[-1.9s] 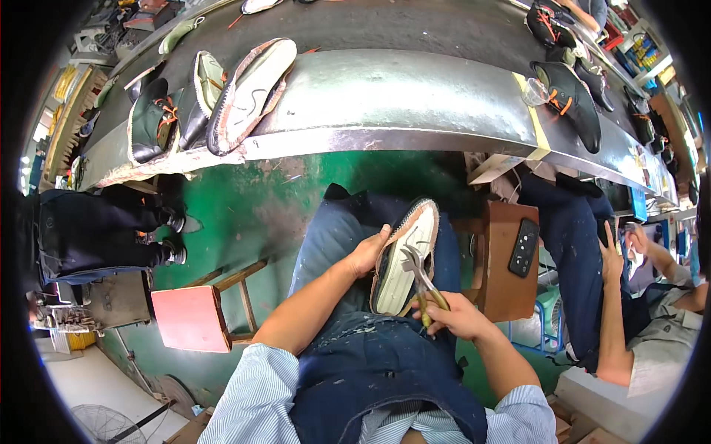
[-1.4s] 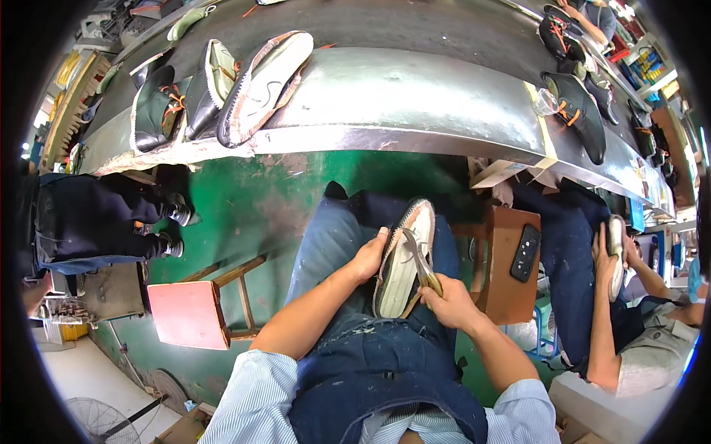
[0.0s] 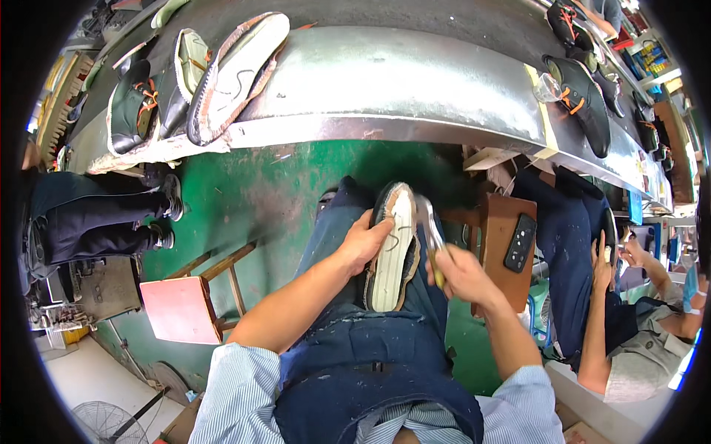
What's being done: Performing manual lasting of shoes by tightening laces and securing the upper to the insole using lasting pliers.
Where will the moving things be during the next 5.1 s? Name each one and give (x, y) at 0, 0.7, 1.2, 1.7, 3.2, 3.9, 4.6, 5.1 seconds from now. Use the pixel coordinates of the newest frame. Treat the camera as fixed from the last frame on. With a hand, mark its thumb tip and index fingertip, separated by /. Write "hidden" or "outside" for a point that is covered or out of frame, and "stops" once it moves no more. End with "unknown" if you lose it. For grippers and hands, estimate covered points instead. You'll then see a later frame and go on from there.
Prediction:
metal lasting pliers: (433, 239) (396, 276) (409, 283) (420, 301) (396, 275) (434, 271) (438, 242) (402, 275)
left hand: (392, 219)/(391, 215) (397, 231)/(389, 224) (394, 245)/(383, 215) (393, 262)/(378, 223) (387, 291)/(362, 239) (378, 201)/(388, 210) (365, 240)/(364, 232) (389, 289)/(363, 244)
right hand: (430, 262)/(425, 266) (428, 291)/(429, 275) (426, 300)/(423, 283) (429, 320)/(430, 321) (407, 301)/(415, 293) (432, 275)/(423, 286) (428, 271)/(425, 256) (439, 280)/(426, 259)

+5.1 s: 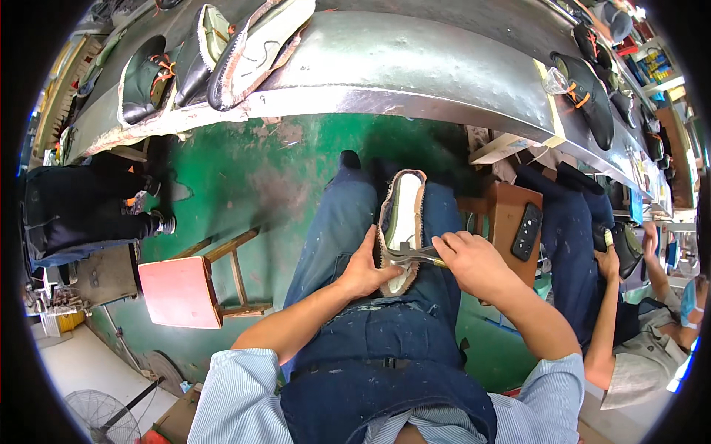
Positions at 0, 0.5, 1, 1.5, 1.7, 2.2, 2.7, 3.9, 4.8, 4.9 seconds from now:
black shoe on a last with white insole: (401, 230) (406, 231) (403, 219) (402, 221) (403, 217) (403, 220) (401, 224) (401, 226) (399, 222) (390, 218)
metal lasting pliers: (416, 255) (415, 257) (416, 261) (408, 214) (420, 216) (441, 224) (409, 171) (414, 224) (451, 254) (431, 288)
left hand: (401, 270)/(374, 226) (399, 275)/(375, 226) (373, 225)/(373, 215) (388, 233)/(376, 211) (391, 230)/(381, 205) (394, 231)/(397, 200) (397, 230)/(401, 201) (387, 247)/(371, 228) (398, 232)/(373, 210) (389, 218)/(363, 203)
right hand: (452, 261)/(440, 239) (450, 266)/(445, 248) (432, 293)/(429, 276) (446, 228)/(447, 217) (438, 228)/(435, 216) (456, 252)/(452, 238) (427, 195)/(429, 194) (428, 238)/(431, 244) (450, 269)/(446, 279) (435, 301)/(444, 294)

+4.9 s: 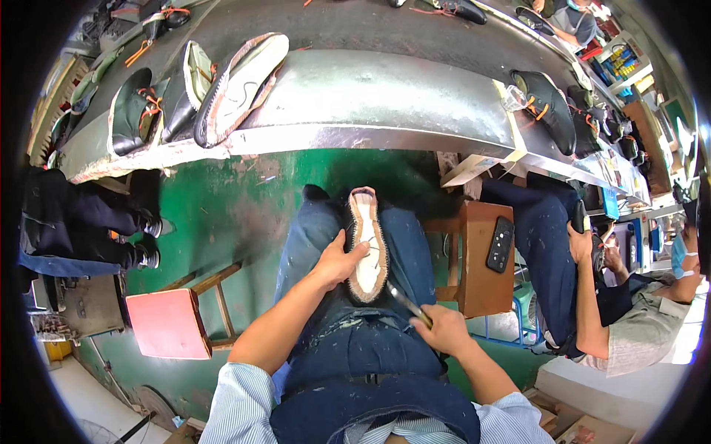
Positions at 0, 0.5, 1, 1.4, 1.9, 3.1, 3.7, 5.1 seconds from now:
black shoe on a last with white insole: (366, 244) (387, 236) (385, 239) (384, 266) (426, 209) (438, 29) stops
metal lasting pliers: (409, 305) (423, 314) stops
black shoe with orange laces: (240, 89) (240, 89) (240, 89) (240, 89) (240, 89) (290, 126) (361, 240) (365, 240)
left hand: (365, 244)/(339, 232) (371, 287)/(353, 225) (364, 296)/(349, 239) (371, 284)/(351, 221) (364, 235)/(370, 161) (275, 152)/(259, 129) (345, 193)/(355, 201) (372, 238)/(375, 239)
right hand: (416, 318)/(425, 311) (430, 247)/(403, 221) (396, 253)/(411, 235) (393, 335)/(415, 261) (477, 220)/(444, 189) (439, 164)/(406, 162) (371, 322)/(380, 267) (393, 227)/(385, 240)

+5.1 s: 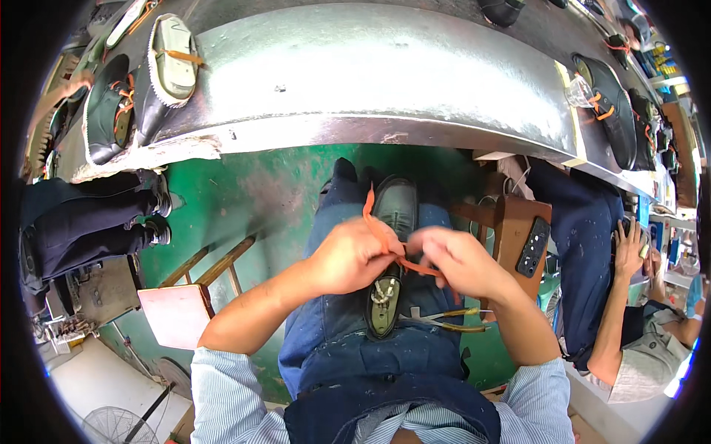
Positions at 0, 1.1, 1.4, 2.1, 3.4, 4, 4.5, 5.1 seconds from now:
black shoe with orange laces: (390, 258) (393, 254) (392, 256) (393, 252) (389, 264) (395, 259) (380, 232) (385, 245)
left hand: (400, 260)/(402, 259) (354, 232)/(343, 258) (340, 289)/(336, 296) (386, 256)/(389, 250) (408, 197)/(383, 180) (416, 198)/(397, 178) (379, 199)/(358, 173) (399, 206)/(396, 170)
right hand: (425, 244)/(414, 255) (436, 229)/(434, 237) (445, 255)/(446, 248) (413, 267)/(419, 263) (423, 317)/(433, 308) (467, 266)/(437, 273) (410, 271)/(421, 238) (459, 340)/(454, 319)

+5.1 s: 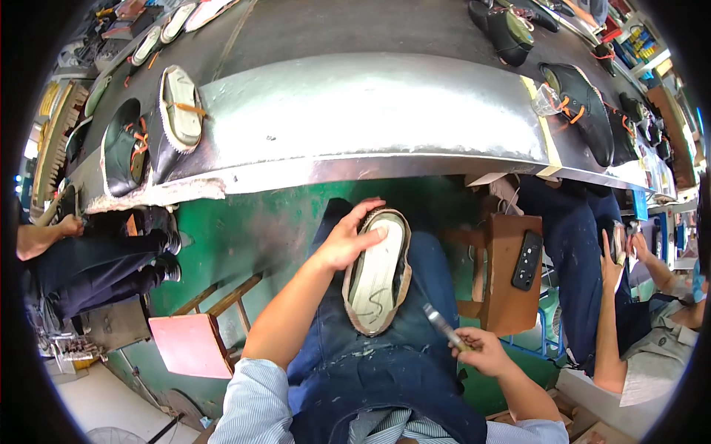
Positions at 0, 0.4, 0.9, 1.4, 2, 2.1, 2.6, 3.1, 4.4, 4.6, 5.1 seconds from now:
metal lasting pliers: (447, 330) (403, 345) (387, 302) (396, 296) (385, 290) (388, 299) (376, 266) (408, 269) (429, 278) (430, 309) (397, 307)
black shoe with orange laces: (377, 271) (352, 307) (350, 314) (362, 299) (358, 299) (361, 301) (360, 296) (367, 282) (390, 279) (390, 275) (401, 274)
left hand: (385, 234)/(383, 202) (358, 320)/(341, 257) (355, 297)/(347, 257) (356, 271)/(352, 238) (353, 270)/(352, 241) (358, 273)/(357, 245) (356, 257)/(352, 230) (345, 292)/(340, 274) (377, 319)/(374, 277) (384, 314)/(367, 275) (396, 317)/(370, 277)
right hand: (455, 357)/(450, 338) (417, 370)/(404, 350) (405, 324)/(407, 321) (406, 309)/(408, 308) (399, 305)/(399, 289) (405, 314)/(404, 296) (392, 289)/(396, 276) (395, 290)/(409, 283) (422, 304)/(422, 292) (442, 325)/(439, 310) (441, 306)/(442, 296)

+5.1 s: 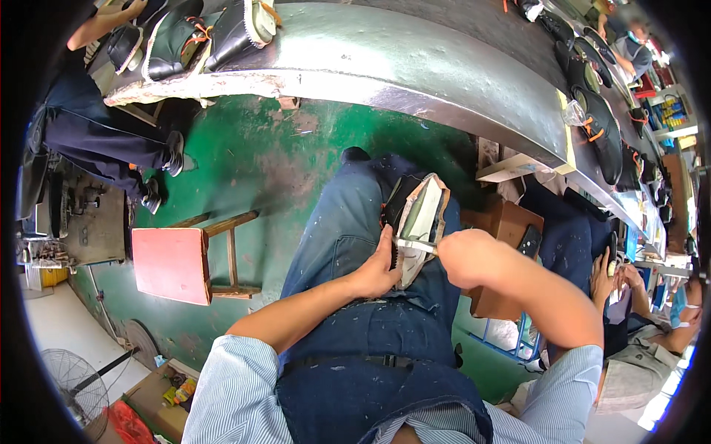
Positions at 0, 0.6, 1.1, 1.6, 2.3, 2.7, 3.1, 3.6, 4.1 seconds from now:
metal lasting pliers: (418, 245) (420, 258) (432, 212) (438, 218) (439, 204) (447, 197) (431, 203) (428, 201) (418, 229)
black shoe with orange laces: (416, 226) (421, 217) (420, 213) (419, 210) (415, 218) stops
left hand: (402, 268)/(384, 224) (384, 213)/(389, 213) (406, 228)/(393, 206) (406, 229)/(410, 197) (402, 229)/(411, 198) (402, 229)/(412, 201) (402, 229)/(413, 203) (404, 239)/(415, 212) (392, 242)/(380, 222)
right hand: (453, 260)/(455, 252) (424, 285)/(425, 278) (462, 230)/(463, 220) (441, 226)/(444, 212) (451, 225)/(454, 205) (453, 231)/(456, 236) (438, 218)/(448, 223) (439, 219)/(442, 228) (428, 248)/(434, 252)

